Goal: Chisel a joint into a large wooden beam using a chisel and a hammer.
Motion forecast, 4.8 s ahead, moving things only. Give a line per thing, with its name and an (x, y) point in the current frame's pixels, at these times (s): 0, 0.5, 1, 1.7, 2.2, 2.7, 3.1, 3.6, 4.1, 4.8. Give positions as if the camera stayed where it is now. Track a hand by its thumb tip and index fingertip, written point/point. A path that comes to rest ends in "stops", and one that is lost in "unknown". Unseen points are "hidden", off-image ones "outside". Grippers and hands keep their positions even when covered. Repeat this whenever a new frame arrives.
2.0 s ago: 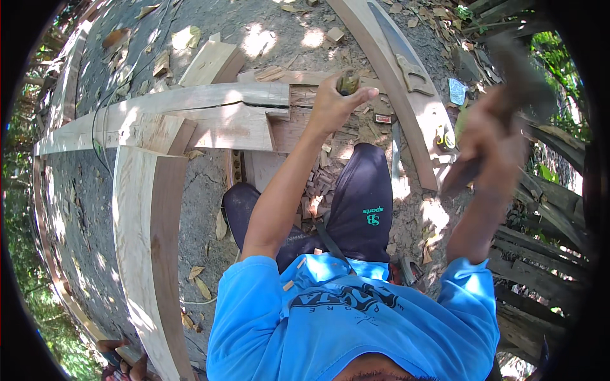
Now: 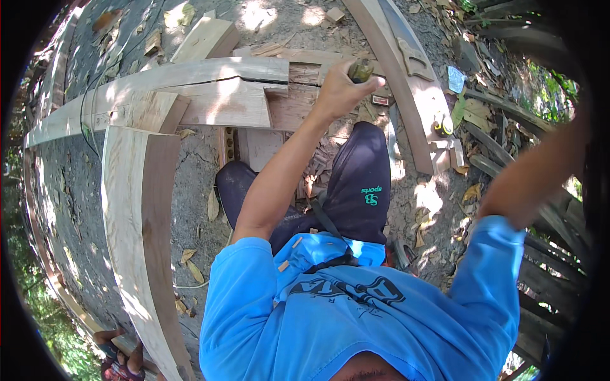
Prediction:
wide chisel with yellow-green handle: (359, 72) (349, 67) (353, 78) (262, 106) (271, 128) (269, 122) (309, 155) (314, 165) stops
steel-headed hammer with wooden handle: hidden (553, 118) (552, 90) (376, 175) (378, 162) (399, 181) (389, 179) (336, 234) (332, 209) (312, 287)
left hand: (383, 83)/(367, 84) (370, 75)/(358, 77) (375, 89)/(362, 90) (263, 86)/(258, 93) (265, 119)/(264, 123) (267, 117)/(266, 113) (324, 194)/(315, 178) (327, 187)/(321, 176) (326, 182)/(322, 172) (328, 180)/(323, 171)
right hand: (463, 31)/(467, 27) (531, 107)/(530, 97) (499, 33)/(506, 41) (371, 193)/(376, 186) (374, 183)/(378, 181) (387, 194)/(394, 193) (366, 188)/(375, 176) (339, 236)/(342, 227) (326, 240)/(332, 235) (312, 283)/(313, 280)

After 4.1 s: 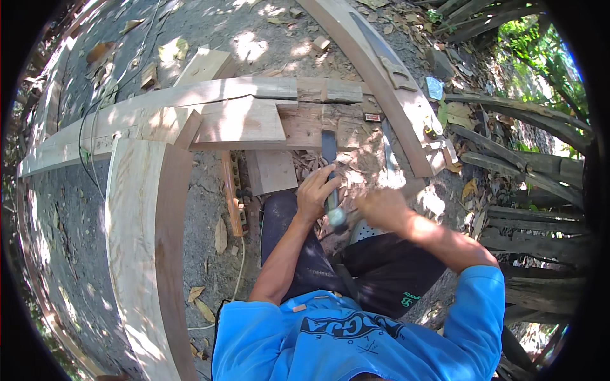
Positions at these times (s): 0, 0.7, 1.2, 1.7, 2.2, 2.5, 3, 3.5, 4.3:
wide chisel with yellow-green handle: (330, 170) (330, 171) (330, 170) (330, 168) (331, 167) (314, 121) (336, 68) stops
steel-headed hammer with wooden handle: (355, 211) (347, 296) (350, 226) (347, 226) (362, 258) (386, 233) (486, 141) (466, 153) (439, 167)
left hand: (342, 190)/(337, 180) (343, 188)/(338, 180) (342, 186)/(339, 179) (337, 183)/(338, 175) (337, 190)/(341, 187) (340, 112)/(328, 119) (362, 62)/(347, 70) (363, 69)/(352, 62) (358, 69)/(346, 71)
right hand: (354, 243)/(359, 236) (346, 292)/(347, 287) (343, 264)/(345, 259) (350, 238)/(353, 232) (362, 268)/(366, 254) (380, 264)/(388, 251) (470, 154)/(466, 140) (452, 11)/(452, 5) (417, 185)/(426, 181)

